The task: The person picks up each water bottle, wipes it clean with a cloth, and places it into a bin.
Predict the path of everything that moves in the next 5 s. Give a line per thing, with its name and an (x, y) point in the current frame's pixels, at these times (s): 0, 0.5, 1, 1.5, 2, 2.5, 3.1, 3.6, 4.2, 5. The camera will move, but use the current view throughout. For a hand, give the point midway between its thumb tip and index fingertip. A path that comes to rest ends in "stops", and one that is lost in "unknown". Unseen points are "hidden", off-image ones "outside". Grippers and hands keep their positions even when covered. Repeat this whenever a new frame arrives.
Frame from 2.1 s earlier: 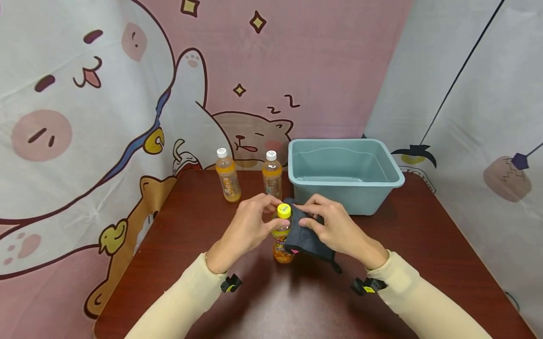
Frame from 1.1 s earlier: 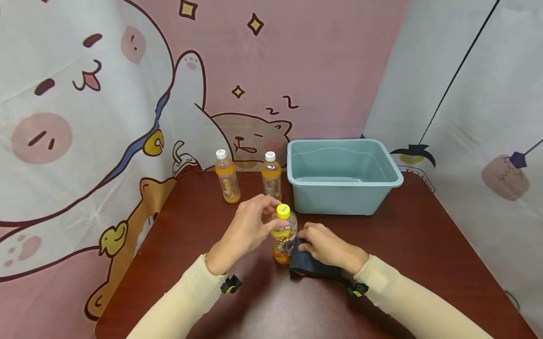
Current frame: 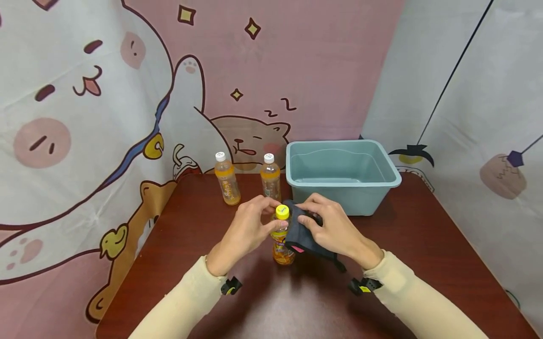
yellow-capped drink bottle: (282, 238) (280, 239) (282, 236) (280, 226) (274, 211) (270, 203) (272, 199) stops
white-capped orange drink bottle: (227, 181) (227, 181) (227, 181) (227, 181) (227, 181) (227, 181) (227, 181) (227, 181) (229, 180) (235, 200)
dark gray cloth: (307, 236) (308, 236) (313, 237) (321, 239) (327, 237) (329, 235) (330, 235) (333, 239) stops
left hand: (290, 219) (290, 219) (290, 217) (285, 204) (279, 189) (277, 183) (269, 177) (229, 155) (231, 157) (238, 177)
right hand: (302, 215) (306, 214) (313, 215) (321, 218) (330, 217) (333, 214) (335, 215) (337, 218) (341, 219) (337, 218)

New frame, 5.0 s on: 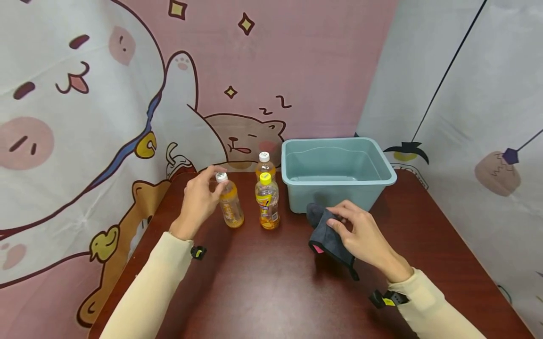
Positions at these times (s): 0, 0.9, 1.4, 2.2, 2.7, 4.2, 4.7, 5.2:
white-capped orange drink bottle: (229, 202) (244, 220) (259, 229) (286, 235) stops
dark gray cloth: (329, 238) (329, 239) (328, 239) (311, 236) (305, 237) (310, 248) (314, 259) (315, 260)
left hand: (233, 177) (250, 195) (266, 204) (296, 210) stops
right hand: (333, 217) (334, 218) (332, 218) (311, 214) (302, 212) (307, 233) (307, 245) (307, 246)

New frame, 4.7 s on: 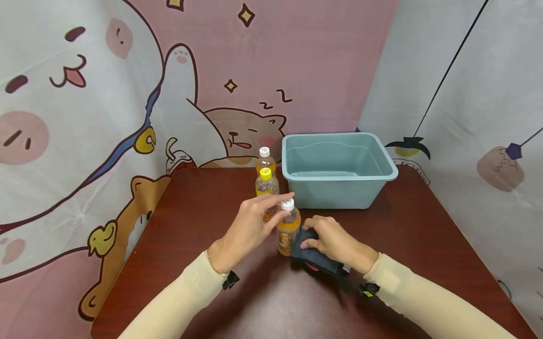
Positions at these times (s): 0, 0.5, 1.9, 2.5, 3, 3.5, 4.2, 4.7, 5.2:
dark gray cloth: (315, 254) (315, 256) (311, 233) (314, 240) (317, 251) (319, 258) (316, 242) (313, 233) (311, 233)
right hand: (307, 240) (307, 242) (304, 215) (308, 223) (309, 236) (308, 244) (309, 224) (306, 215) (305, 215)

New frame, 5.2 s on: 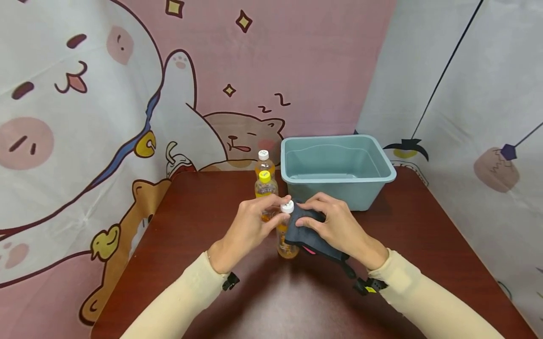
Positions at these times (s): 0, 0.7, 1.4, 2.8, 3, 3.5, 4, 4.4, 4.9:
dark gray cloth: (310, 234) (314, 244) (317, 258) (311, 232) (313, 232) (323, 231) (317, 230) (315, 234) (319, 241)
right hand: (303, 217) (308, 227) (306, 245) (302, 213) (304, 214) (317, 211) (307, 212) (305, 217) (308, 225)

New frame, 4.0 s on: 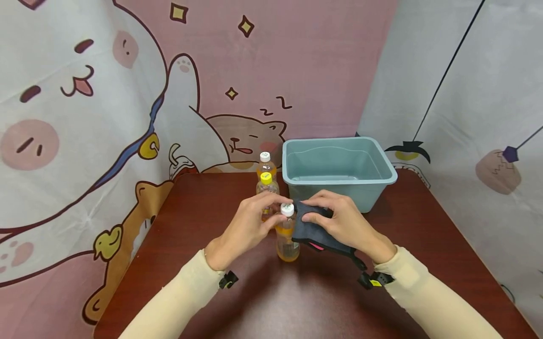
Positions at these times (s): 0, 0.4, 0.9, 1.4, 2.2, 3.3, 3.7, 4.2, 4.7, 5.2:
dark gray cloth: (317, 231) (316, 235) (319, 242) (321, 259) (320, 256) (314, 235) (317, 238) (319, 248) (320, 260) (320, 256)
right hand: (308, 213) (306, 218) (309, 226) (307, 244) (307, 238) (305, 216) (308, 219) (309, 233) (307, 246) (307, 239)

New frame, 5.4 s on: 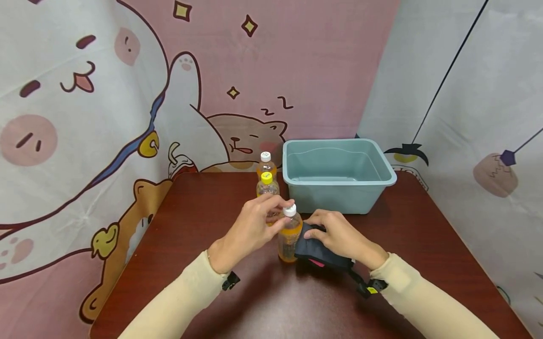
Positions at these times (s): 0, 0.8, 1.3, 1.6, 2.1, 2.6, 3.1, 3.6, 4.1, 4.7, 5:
dark gray cloth: (319, 249) (311, 233) (315, 235) (318, 239) (318, 252) (319, 261) (316, 254) (315, 241) (311, 235) (322, 229) (331, 224)
right hand: (308, 231) (304, 214) (307, 217) (310, 220) (309, 236) (308, 246) (309, 237) (310, 224) (306, 215) (324, 209) (333, 204)

